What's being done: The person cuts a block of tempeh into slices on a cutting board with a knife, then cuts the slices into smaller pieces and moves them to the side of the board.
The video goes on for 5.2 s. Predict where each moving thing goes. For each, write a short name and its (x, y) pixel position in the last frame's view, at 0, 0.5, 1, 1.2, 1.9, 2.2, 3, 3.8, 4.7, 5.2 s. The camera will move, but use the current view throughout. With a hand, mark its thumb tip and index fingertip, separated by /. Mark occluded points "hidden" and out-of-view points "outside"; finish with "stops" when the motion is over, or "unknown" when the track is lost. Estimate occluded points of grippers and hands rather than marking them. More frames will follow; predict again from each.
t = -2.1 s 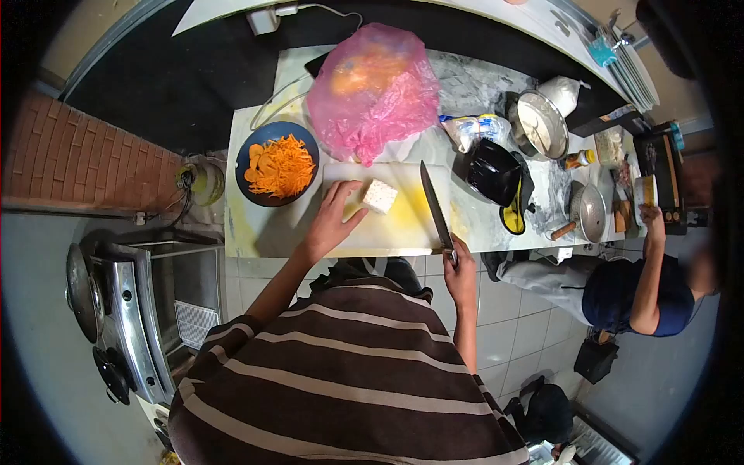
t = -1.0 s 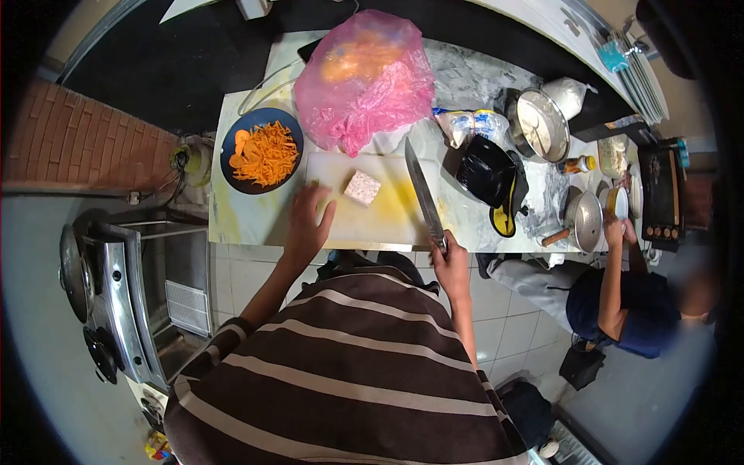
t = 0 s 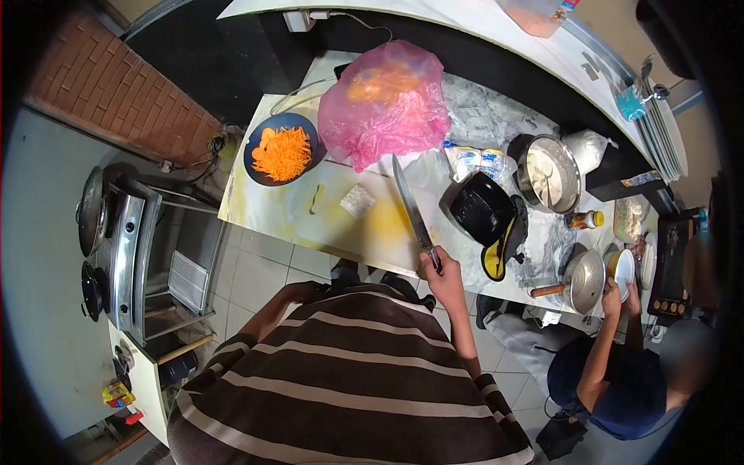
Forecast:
large kitchen knife: (414, 215) (424, 207) (395, 225) (397, 231) (381, 224) (389, 225) (375, 220) (451, 226) (520, 219) (531, 244)
black square bowl: (481, 208) (481, 208) (481, 208) (481, 208) (481, 208) (481, 208) (481, 208) (481, 208) (472, 208) (462, 191)
left hand: (324, 296)/(329, 293) (330, 218)/(336, 182) (350, 215)/(368, 194) (357, 214)/(368, 184) (354, 213)/(364, 185) (355, 214)/(363, 187) (354, 214)/(361, 187) (354, 213)/(361, 188) (362, 203)/(366, 174) (426, 183)/(440, 144)
right hand: (422, 254)/(428, 260) (428, 248)/(425, 254) (386, 263)/(379, 271) (382, 268)/(374, 275) (370, 262)/(368, 269) (372, 263)/(370, 272) (362, 258)/(367, 266) (424, 258)/(427, 267) (483, 245)/(501, 234) (488, 228)/(504, 215)

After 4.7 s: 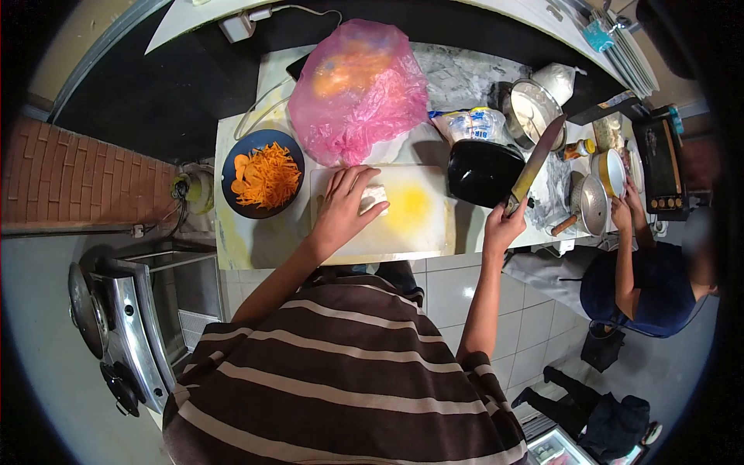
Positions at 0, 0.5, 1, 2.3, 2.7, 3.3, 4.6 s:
large kitchen knife: (531, 171) (556, 197) (536, 197) (491, 174) (495, 208) stops
black square bowl: (484, 173) (479, 163) (447, 175) (386, 152) (419, 179) (509, 153) (489, 170)
left hand: (382, 205)/(376, 172) (447, 165)/(449, 121) (419, 160)/(443, 146) (340, 161)/(361, 164) (379, 170)/(386, 163) (320, 167)/(351, 164) (350, 167)/(369, 171)
right hand: (503, 205)/(517, 190) (508, 189)/(522, 173) (497, 217)/(497, 216) (479, 197)/(492, 200) (462, 190)/(466, 160) (537, 183)/(534, 128) (503, 192)/(509, 163)

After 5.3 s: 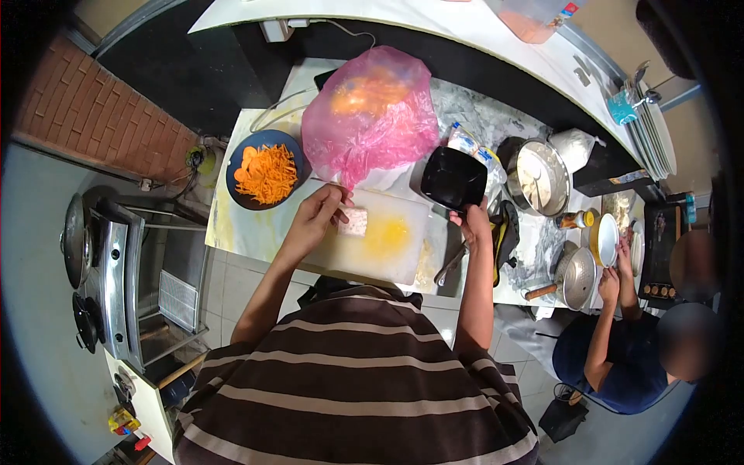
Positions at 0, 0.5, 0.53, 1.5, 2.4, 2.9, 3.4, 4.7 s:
large kitchen knife: (457, 256) (457, 256) (457, 256) (465, 239) (365, 236) (356, 233) (362, 240) (366, 241)
left hand: (335, 191)/(350, 197) (332, 197)/(339, 199) (331, 197)/(338, 198) (360, 245)/(361, 206) (354, 239)/(361, 208) stops
right hand: (463, 207)/(471, 192) (464, 202)/(483, 200) (462, 210)/(481, 205) (449, 256)/(459, 264) (365, 281)/(370, 282) (358, 278)/(361, 283) stops

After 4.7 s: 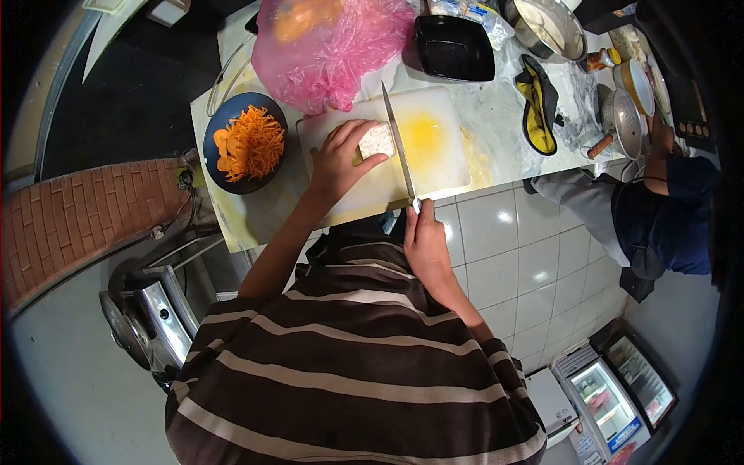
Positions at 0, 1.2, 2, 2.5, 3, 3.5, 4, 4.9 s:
large kitchen knife: (401, 156) (438, 152) (419, 156) (404, 155) (406, 149) (426, 156) (417, 157) (411, 154)
white block of tempeh: (375, 142) (381, 143) (387, 140) (390, 139) (388, 140) (394, 141) (393, 140) (393, 135)
left hand: (382, 157)/(374, 124) (387, 162)/(382, 124) (390, 160)/(392, 121) (396, 158)/(393, 121) (394, 157)/(395, 120) (398, 158)/(397, 120) (398, 156)/(398, 121) (401, 152)/(398, 118)
right hand: (410, 209)/(418, 212) (442, 199)/(448, 202) (428, 205)/(426, 214) (422, 204)/(413, 218) (419, 201)/(414, 217) (430, 206)/(421, 218) (427, 206)/(419, 220) (417, 205)/(413, 212)

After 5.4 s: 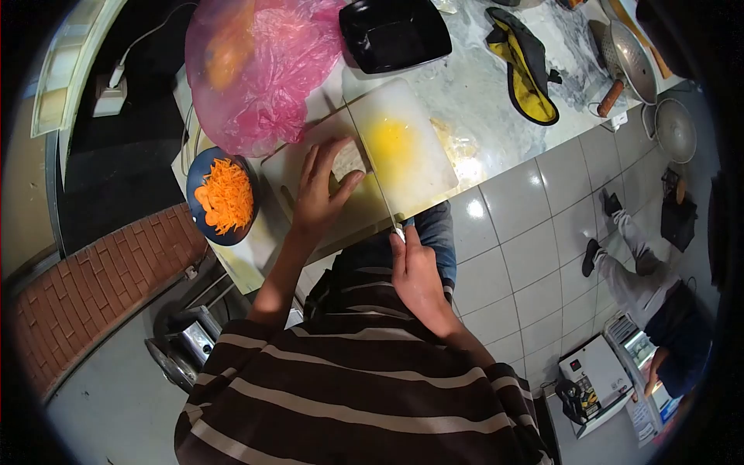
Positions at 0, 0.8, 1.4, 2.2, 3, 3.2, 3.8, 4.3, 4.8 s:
large kitchen knife: (377, 180) (382, 168) (371, 170) (372, 171) (370, 161) (369, 162) (373, 170) (391, 159) (459, 124)
white block of tempeh: (346, 160) (349, 159) (345, 159) (347, 159) (349, 161) (349, 159) (344, 159) (331, 169) (338, 161)
thin tempeh slice: hidden hidden hidden hidden hidden hidden (373, 159) (373, 159) (391, 155)
left hand: (358, 174)/(346, 139) (359, 174)/(346, 139) (358, 174)/(341, 141) (360, 174)/(344, 140) (360, 174)/(346, 139) (360, 174)/(345, 139) (358, 172)/(336, 139) (353, 182)/(321, 143) (391, 177)/(376, 132)
right hand: (393, 237)/(400, 242) (402, 229)/(405, 237) (390, 230)/(393, 228) (390, 226)/(398, 227) (387, 214)/(392, 212) (384, 213)/(393, 211) (393, 218)/(409, 220) (417, 214)/(425, 219) (495, 183)/(494, 200)

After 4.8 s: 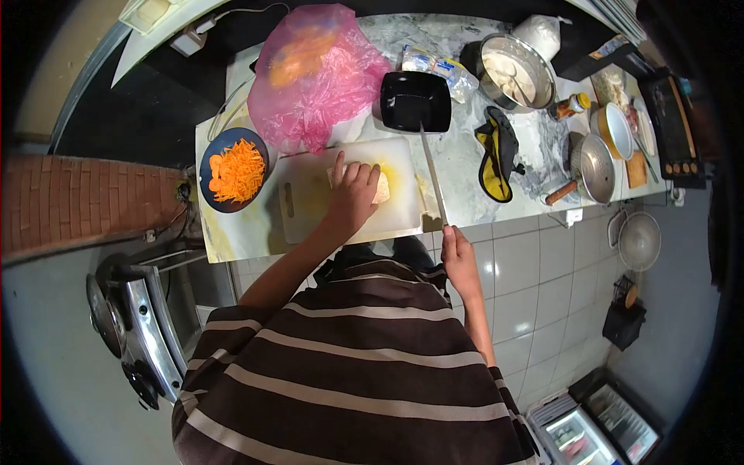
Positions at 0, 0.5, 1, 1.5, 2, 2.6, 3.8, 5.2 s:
large kitchen knife: (435, 181) (425, 185) (393, 184) (383, 183) (374, 188) (367, 192) (358, 197) (359, 196)
thin tempeh slice: (380, 188) (386, 190) (294, 204) (313, 185) hidden hidden (309, 182) (309, 182)
left hand: (374, 205)/(376, 169) (381, 201)/(378, 180) (297, 209)/(291, 202) (317, 190)/(306, 180) (334, 196)/(317, 163) (345, 205)/(340, 170) stops
right hand: (448, 227)/(444, 243) (455, 216)/(454, 225) (425, 213)/(424, 221) (407, 211)/(410, 229) (392, 220)/(395, 237) (370, 239)/(378, 242) (363, 245)/(373, 246) (360, 240)/(371, 238)

